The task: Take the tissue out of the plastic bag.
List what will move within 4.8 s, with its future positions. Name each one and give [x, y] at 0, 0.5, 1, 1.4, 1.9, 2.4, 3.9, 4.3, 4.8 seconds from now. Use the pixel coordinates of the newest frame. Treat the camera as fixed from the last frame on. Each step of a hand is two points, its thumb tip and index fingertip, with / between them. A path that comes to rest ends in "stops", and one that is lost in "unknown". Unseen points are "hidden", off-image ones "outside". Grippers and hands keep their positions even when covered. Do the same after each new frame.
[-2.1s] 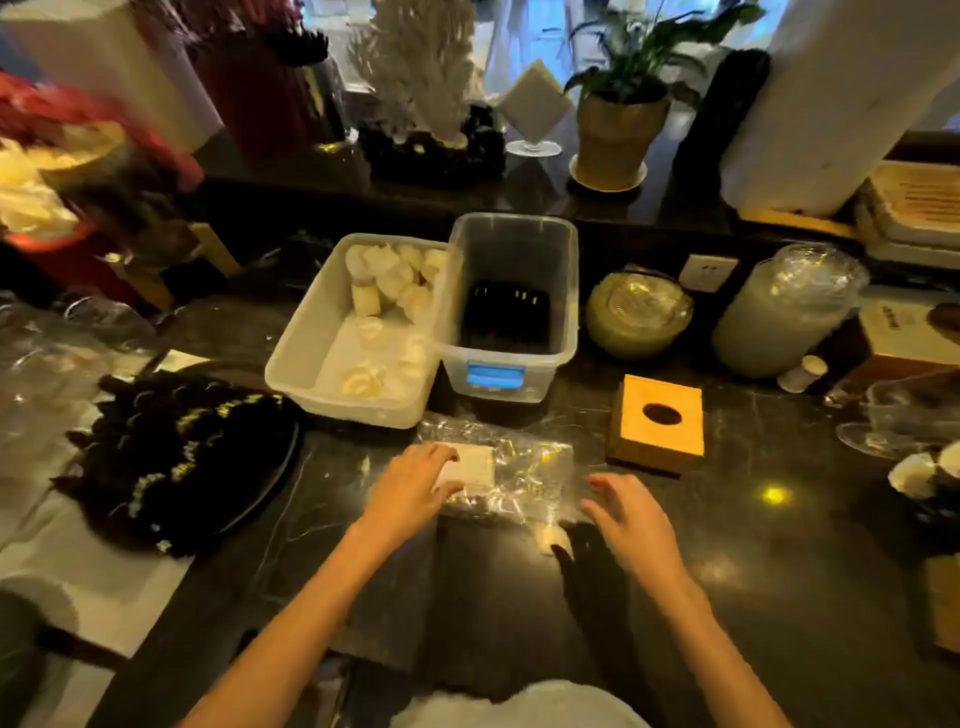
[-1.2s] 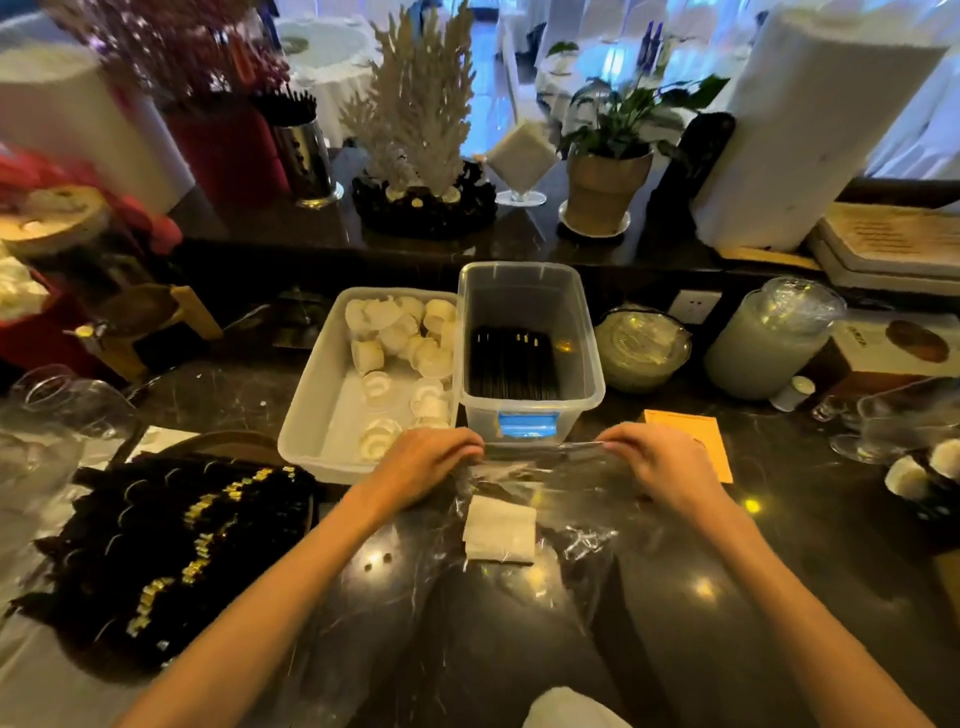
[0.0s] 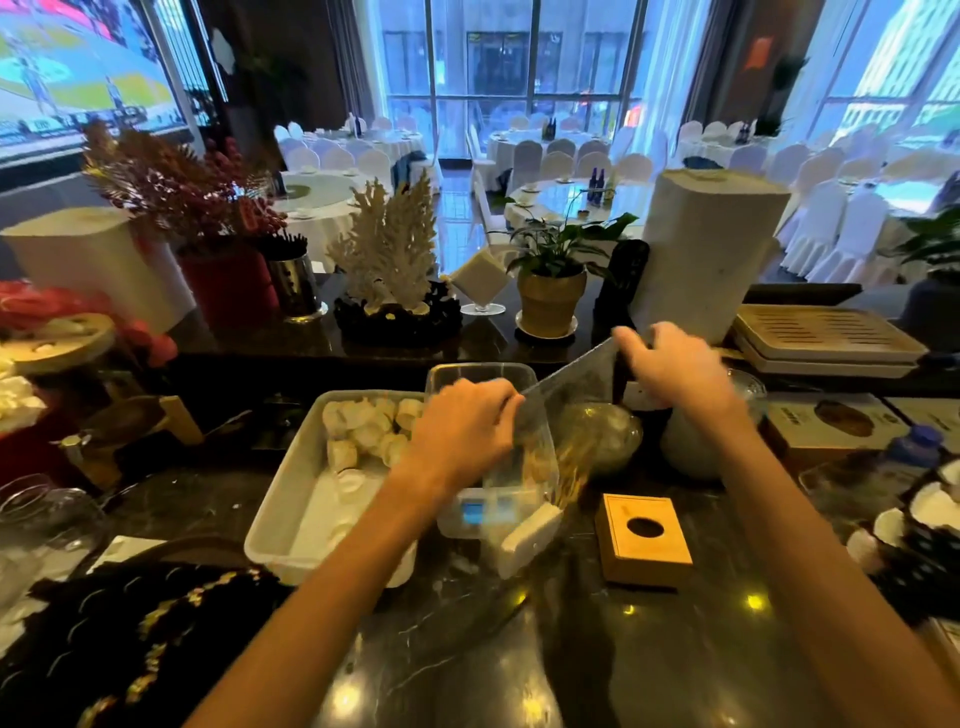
clear plastic bag: [552, 458] [617, 522] [558, 450] [553, 395] [506, 436] [459, 406] [671, 334] [681, 472] [618, 670]
white tissue stack: [528, 539] [578, 589] [534, 577] [542, 496] [479, 511] [429, 518] [732, 463] [693, 580] [617, 697]
left hand: [520, 397]/[514, 412] [535, 400]/[504, 327] [496, 287]/[511, 302] [446, 296]/[455, 279] [498, 309]/[512, 286] [435, 312]/[471, 293] [753, 100]/[757, 77] [614, 327]/[609, 321] [625, 622]/[630, 621]
right hand: [616, 334]/[653, 342] [549, 419]/[498, 342] [644, 355]/[601, 320] [688, 297]/[642, 275] [518, 303]/[512, 271] [496, 219]/[500, 202] [711, 272]/[834, 151] [714, 429]/[776, 336] [728, 652]/[715, 605]

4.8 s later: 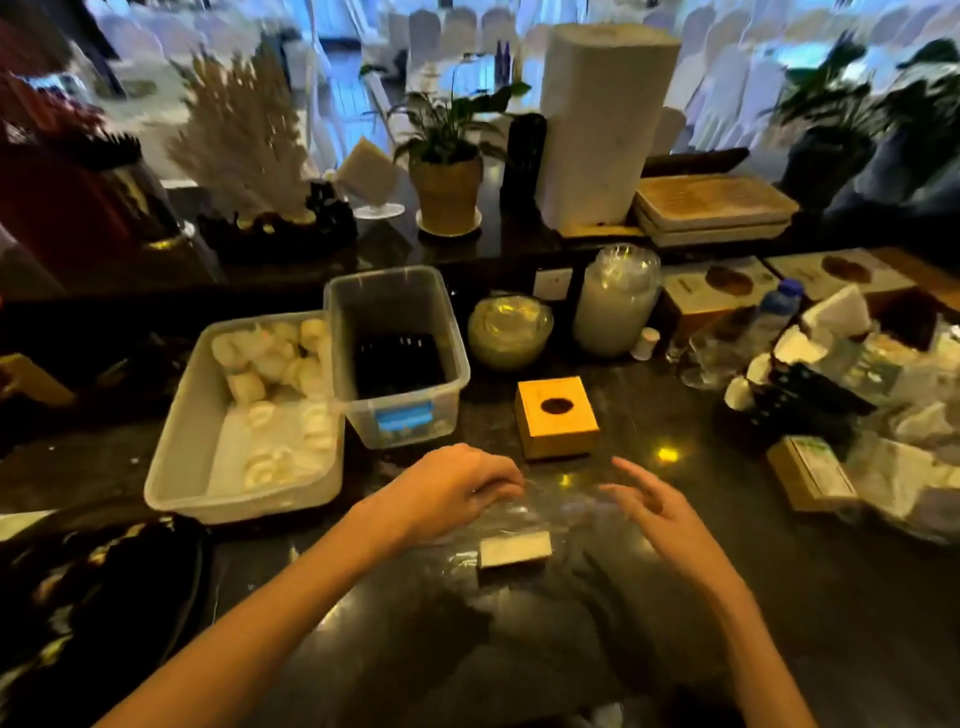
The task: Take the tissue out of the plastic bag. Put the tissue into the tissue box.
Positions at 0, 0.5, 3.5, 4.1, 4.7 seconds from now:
clear plastic bag: [518, 528] [483, 520] [547, 519] [430, 528] [544, 586]
white tissue stack: [514, 551] [516, 547] [470, 547] [528, 514] [721, 506]
left hand: [520, 488]/[527, 487] [537, 456]/[543, 459] [505, 505]/[510, 468] [453, 439]/[461, 426] [541, 641]/[564, 625]
right hand: [617, 494]/[608, 459] [525, 541]/[521, 479] [481, 531]/[474, 513] [527, 504]/[495, 481] [707, 496]/[696, 473]

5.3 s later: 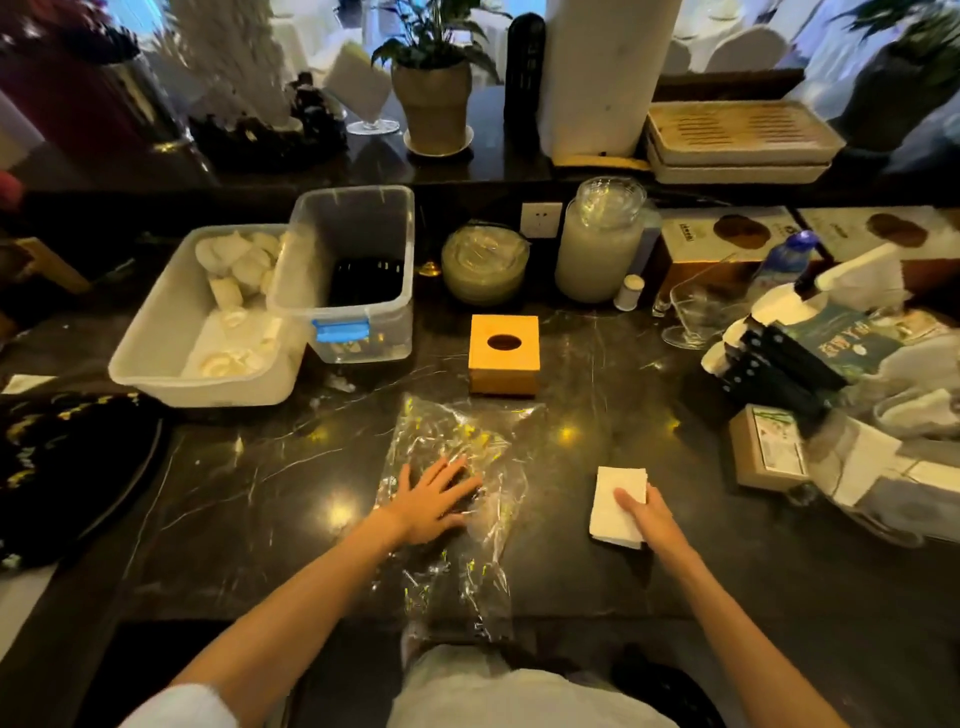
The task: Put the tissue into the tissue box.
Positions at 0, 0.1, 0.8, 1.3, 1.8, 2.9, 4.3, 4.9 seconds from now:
clear plastic bag: [454, 510] [428, 518] [360, 505] [353, 478] stops
white tissue stack: [618, 506] [620, 507] [628, 488] [627, 488] [627, 488] [627, 488] [648, 482] [668, 498]
wooden tissue box: [504, 353] [504, 353] [504, 353] [503, 349] [509, 389] [522, 467] [516, 457] [516, 457]
left hand: [465, 516]/[478, 475] [446, 517]/[452, 476] [373, 465]/[366, 440] [481, 327]/[494, 330] [479, 372]/[488, 364] [480, 459]/[483, 441] [632, 493]/[626, 464] [648, 509]/[649, 466]
right hand: [616, 495]/[630, 491] [621, 498]/[637, 490] [637, 466]/[667, 449] [527, 327]/[538, 315] [534, 371]/[544, 352] [538, 397]/[531, 382] [667, 506]/[673, 480] [684, 514]/[702, 468]

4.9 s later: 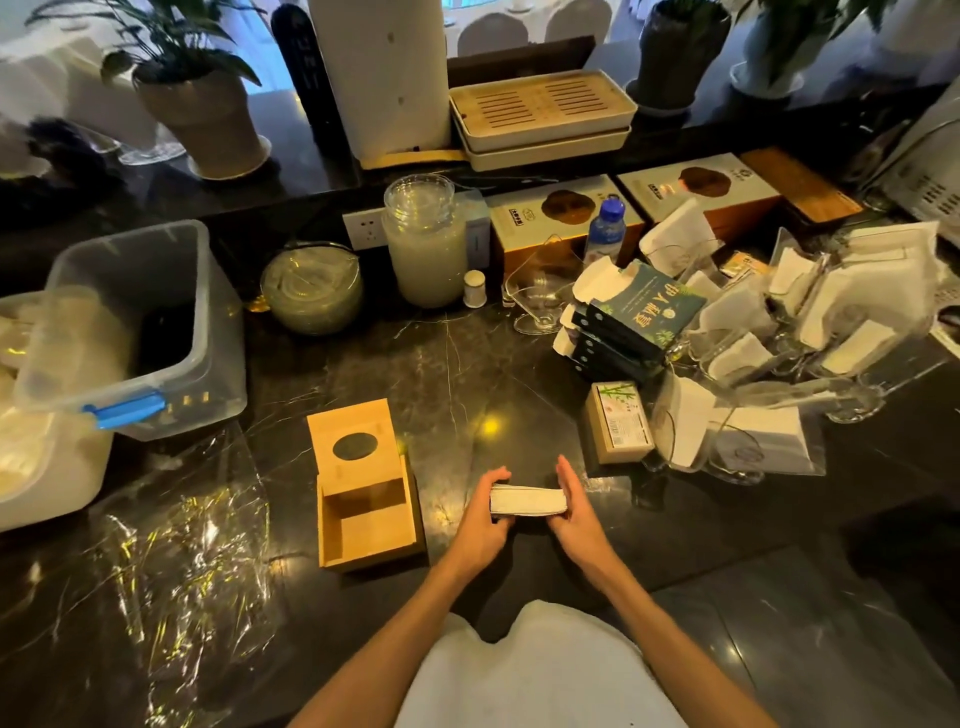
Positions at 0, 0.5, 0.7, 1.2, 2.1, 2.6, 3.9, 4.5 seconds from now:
white tissue stack: [528, 501] [525, 498] [524, 496] [534, 494] [395, 465] [363, 532] [383, 521] [383, 521]
left hand: [510, 519]/[506, 473] [509, 508]/[502, 478] [504, 484]/[495, 472] [486, 454]/[488, 435] [336, 420]/[351, 406] [340, 421]/[351, 402] [302, 492]/[299, 473] [290, 449]/[327, 439]
right hand: [545, 515]/[557, 461] [546, 509]/[541, 471] [545, 506]/[537, 481] [541, 492]/[533, 485] [390, 468]/[386, 447] [367, 533]/[360, 513] [400, 467]/[407, 450] [410, 431]/[398, 430]

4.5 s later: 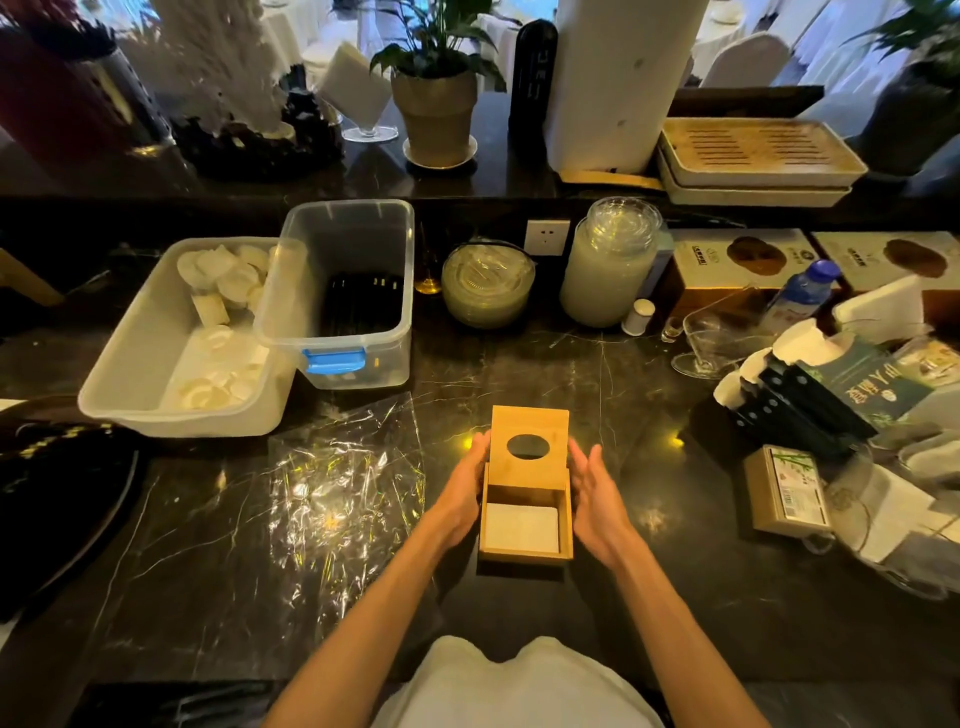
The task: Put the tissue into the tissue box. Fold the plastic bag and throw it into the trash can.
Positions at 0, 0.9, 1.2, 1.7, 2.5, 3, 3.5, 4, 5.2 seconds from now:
clear plastic bag: [348, 518] [348, 518] [348, 518] [348, 518] [364, 521] [393, 518] [448, 547] [454, 530] [572, 342]
wooden tissue box: [526, 503] [527, 514] [526, 513] [517, 372] stops
left hand: [483, 435]/[513, 435] [489, 496]/[476, 469] [472, 502]/[466, 486] [503, 382]/[491, 357] [305, 510]/[289, 505] [325, 573]/[321, 541] [458, 475]/[459, 445] [460, 468]/[453, 440] [501, 384]/[491, 367]
right hand: [591, 447]/[565, 441] [570, 495]/[573, 471] [592, 519]/[585, 504] [541, 364]/[537, 358] [479, 491]/[475, 501] [451, 558]/[450, 570] [538, 568]/[541, 556] [582, 516]/[586, 547] [665, 356]/[667, 323]

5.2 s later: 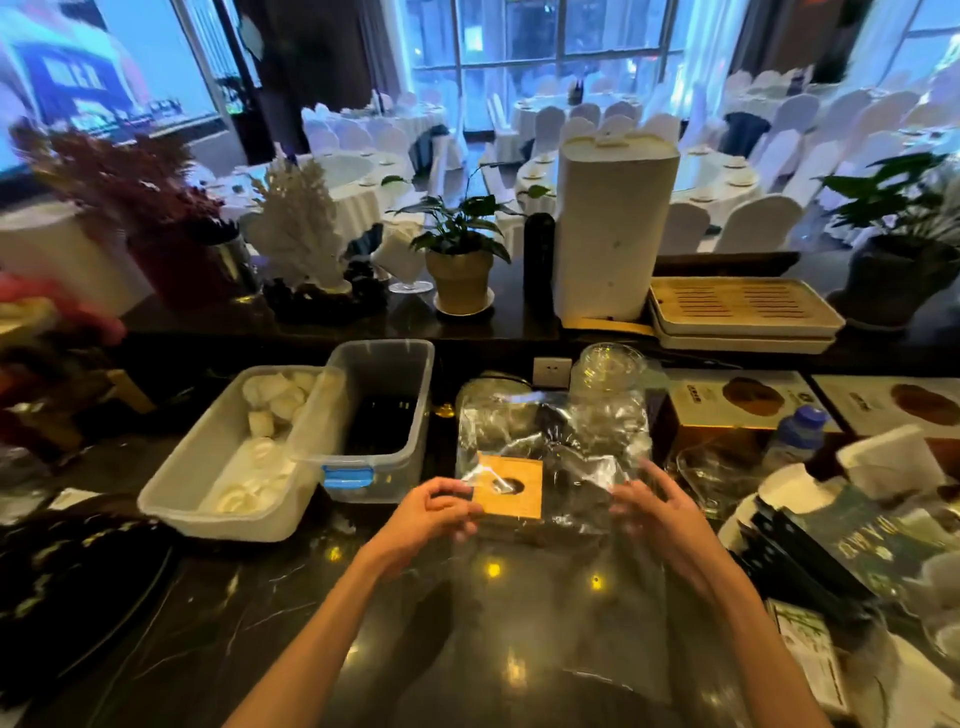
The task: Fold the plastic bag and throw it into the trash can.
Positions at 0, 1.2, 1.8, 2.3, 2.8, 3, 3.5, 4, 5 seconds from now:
clear plastic bag: [555, 473] [506, 596] [489, 586] [401, 551] [331, 540] [367, 552] [575, 716] outside outside
left hand: [474, 511]/[470, 494] [382, 524]/[392, 522] [354, 556]/[376, 534] [265, 535]/[280, 517] [152, 556]/[176, 534] [192, 550]/[214, 531] [415, 619]/[388, 624] outside outside
right hand: [622, 494]/[636, 462] [561, 565]/[554, 552] [362, 480]/[358, 424] [341, 560]/[423, 506] [256, 560]/[279, 518] [295, 572]/[306, 523] outside/[564, 658] outside outside

